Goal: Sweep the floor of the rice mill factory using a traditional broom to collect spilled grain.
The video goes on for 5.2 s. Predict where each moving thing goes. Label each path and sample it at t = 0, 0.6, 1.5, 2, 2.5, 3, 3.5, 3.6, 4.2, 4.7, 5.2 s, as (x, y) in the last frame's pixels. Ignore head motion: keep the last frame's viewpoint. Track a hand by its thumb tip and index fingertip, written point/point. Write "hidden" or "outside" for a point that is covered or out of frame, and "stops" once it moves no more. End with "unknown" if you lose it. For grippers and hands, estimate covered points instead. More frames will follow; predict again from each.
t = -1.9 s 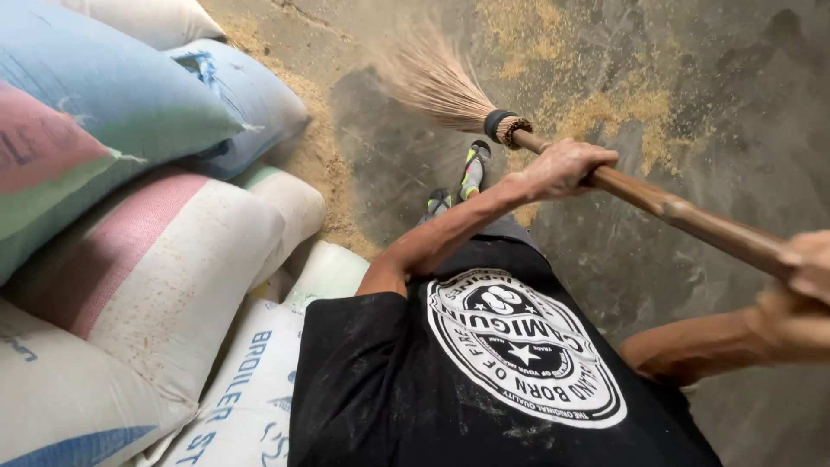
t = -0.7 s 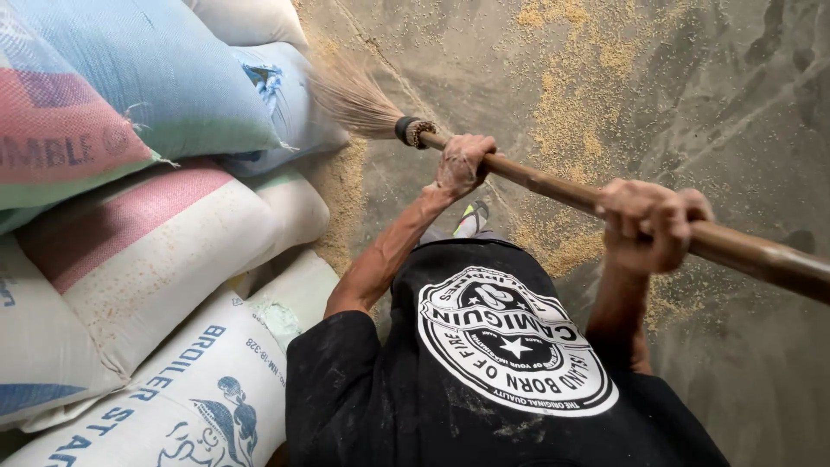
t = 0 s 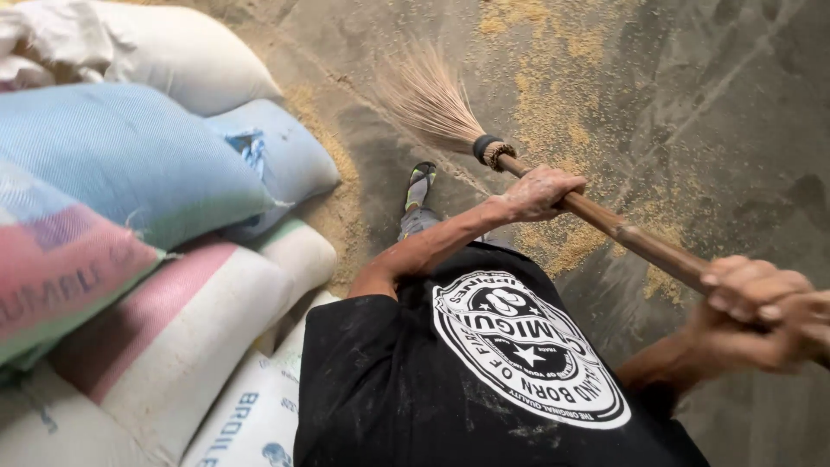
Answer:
stick broom with bamboo handle: (577, 205) (465, 151) (512, 294) outside outside (390, 391) (468, 299) (485, 282) (501, 115) (516, 209) (474, 361)
left hand: (570, 205)/(574, 196) (446, 160)/(452, 152) (506, 293)/(513, 285) outside (335, 446)/(342, 455) (387, 366)/(390, 366) (465, 273)/(473, 274) (481, 252)/(488, 252) (489, 69)/(487, 70) (520, 181)/(525, 185) (477, 352)/(482, 349)
right hand: (807, 310)/(768, 316) (528, 130)/(524, 146) outside unknown

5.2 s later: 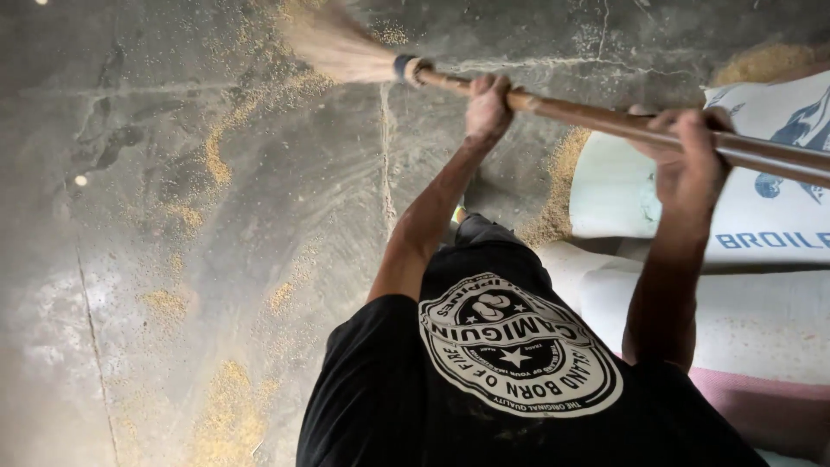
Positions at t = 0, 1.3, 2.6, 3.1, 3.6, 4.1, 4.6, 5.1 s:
stick broom with bamboo handle: (525, 101) (466, 90) (320, 125) (461, 96) (555, 111) (471, 139) (362, 192) (360, 191)
left hand: (515, 91)/(509, 89) (453, 112)/(453, 101) (324, 132)/(318, 126) (466, 106)/(470, 83) (552, 127)/(556, 118) (458, 157)/(459, 147) (349, 213)/(345, 209) (346, 205)/(337, 205)
right hand: (683, 117)/(677, 126) (536, 43)/(536, 54) (381, 80)/(378, 83) (580, 146)/(579, 161) (628, 127)/(631, 137) (529, 105)/(528, 118) (383, 149)/(386, 154) (403, 138)/(407, 143)

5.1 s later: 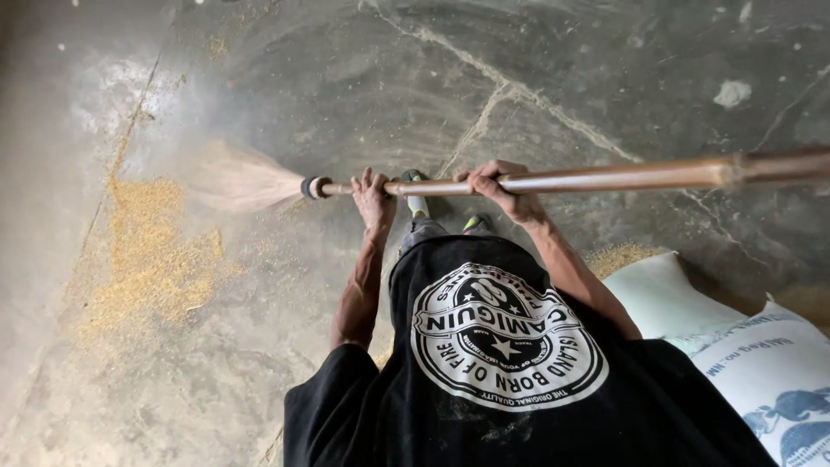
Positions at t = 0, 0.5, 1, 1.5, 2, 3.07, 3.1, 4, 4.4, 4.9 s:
stick broom with bamboo handle: (412, 188) (555, 174) (660, 246) (629, 219) (537, 99) (295, 76) (301, 69) (680, 54) (677, 77) (633, 5)
left hand: (394, 185)/(387, 180) (551, 161)/(546, 153) (645, 230)/(659, 226) (614, 217)/(621, 212) (524, 105)/(531, 96) (300, 97)/(292, 92) (310, 88)/(300, 83) (659, 80)/(681, 68) (648, 111)/(660, 104) (609, 38)/(618, 27)
right hand: (477, 183)/(477, 188) (657, 260)/(650, 265) (709, 360)/(701, 356) (669, 262)/(662, 263) (576, 97)/(572, 110) (344, 16)/(346, 20) (357, 12)/(359, 15) (739, 104)/(732, 112) (767, 71)/(759, 80) outside

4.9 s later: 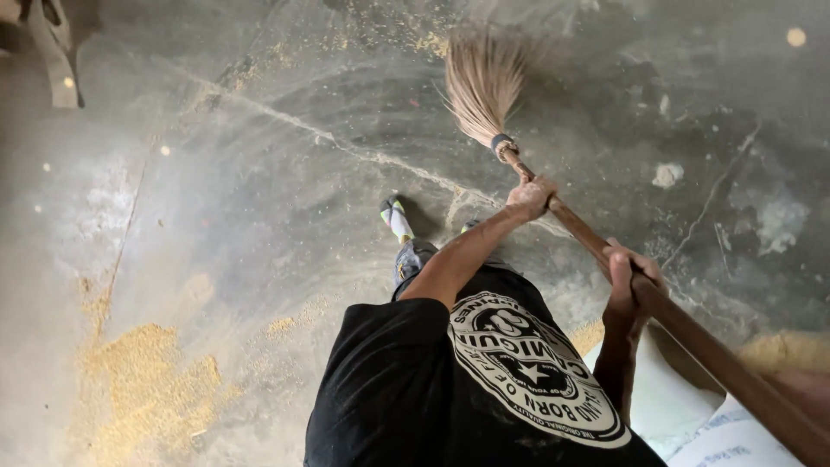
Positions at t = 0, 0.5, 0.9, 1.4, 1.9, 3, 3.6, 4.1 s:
stick broom with bamboo handle: (562, 211) (420, 146) (266, 184) (233, 225) (367, 94) (543, 85) (335, 58) (199, 126)
left hand: (549, 202)/(555, 192) (417, 138)/(417, 133) (273, 188)/(268, 181) (240, 227)/(230, 232) (367, 93)/(364, 86) (529, 91)/(539, 79) (342, 75)/(338, 64) (205, 131)/(199, 140)
right hand: (620, 253)/(618, 252) (440, 152)/(441, 148) (267, 178)/(270, 178) (240, 196)/(241, 198) (443, 117)/(442, 116) (559, 68)/(556, 64) (328, 34)/(325, 31) (184, 101)/(183, 104)

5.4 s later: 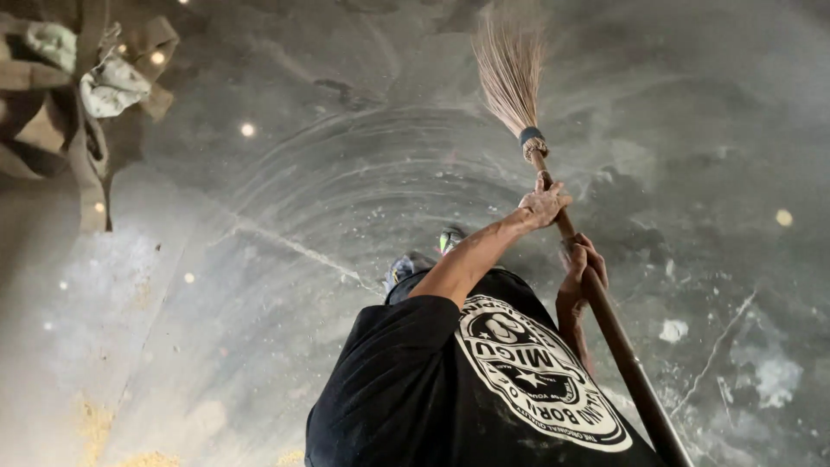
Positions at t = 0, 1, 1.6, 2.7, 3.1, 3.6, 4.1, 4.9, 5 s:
stick broom with bamboo handle: (564, 223) (444, 192) (253, 281) (438, 117) (585, 130) (644, 105) (553, 73) (284, 139) (259, 156)
left hand: (560, 208)/(570, 199) (442, 194)/(442, 184) (263, 274)/(253, 278) (438, 117)/(436, 101) (582, 130)/(592, 121) (637, 110)/(643, 108) (551, 79)/(551, 73) (291, 148)/(280, 142) (266, 165)/(253, 159)
right hand: (582, 250)/(580, 244) (448, 196)/(446, 193) (255, 279)/(247, 279) (446, 124)/(443, 122) (594, 124)/(594, 121) (658, 93)/(659, 90) (563, 56)/(560, 56) (274, 123)/(272, 126) (247, 136)/(245, 141)

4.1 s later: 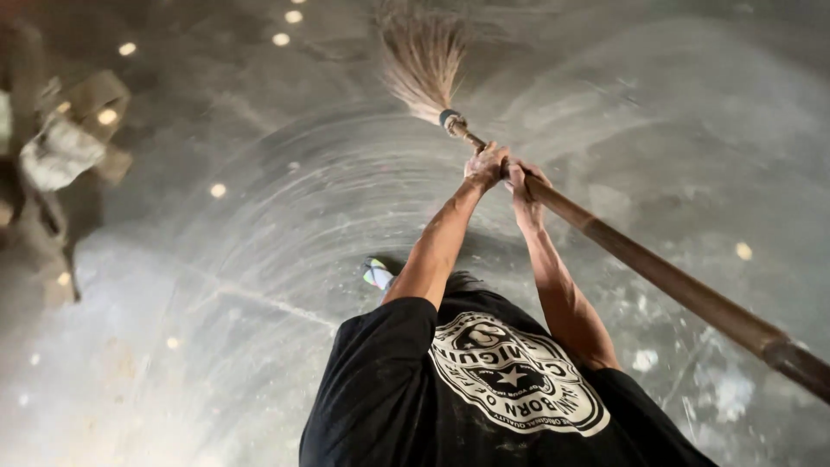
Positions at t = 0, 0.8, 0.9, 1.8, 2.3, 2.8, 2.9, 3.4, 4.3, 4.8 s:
stick broom with bamboo handle: (508, 169) (235, 251) (210, 273) (403, 124) (553, 148) (580, 164) (571, 156) (484, 86) (185, 231) (165, 217)
left hand: (507, 166)/(508, 158) (244, 248)/(232, 242) (219, 268)/(204, 263) (397, 127)/(394, 106) (557, 133)/(561, 122) (576, 162)/(581, 162) (569, 156)/(576, 156) (482, 79)/(483, 76) (201, 236)/(188, 228) (180, 221)/(162, 216)
right hand: (515, 167)/(514, 163) (220, 253)/(219, 253) (192, 274)/(191, 275) (414, 125)/(413, 120) (573, 156)/(573, 150) (593, 158)/(595, 154) (589, 150)/(590, 148) (488, 74)/(487, 70) (168, 226)/(166, 227) (148, 211)/(147, 214)

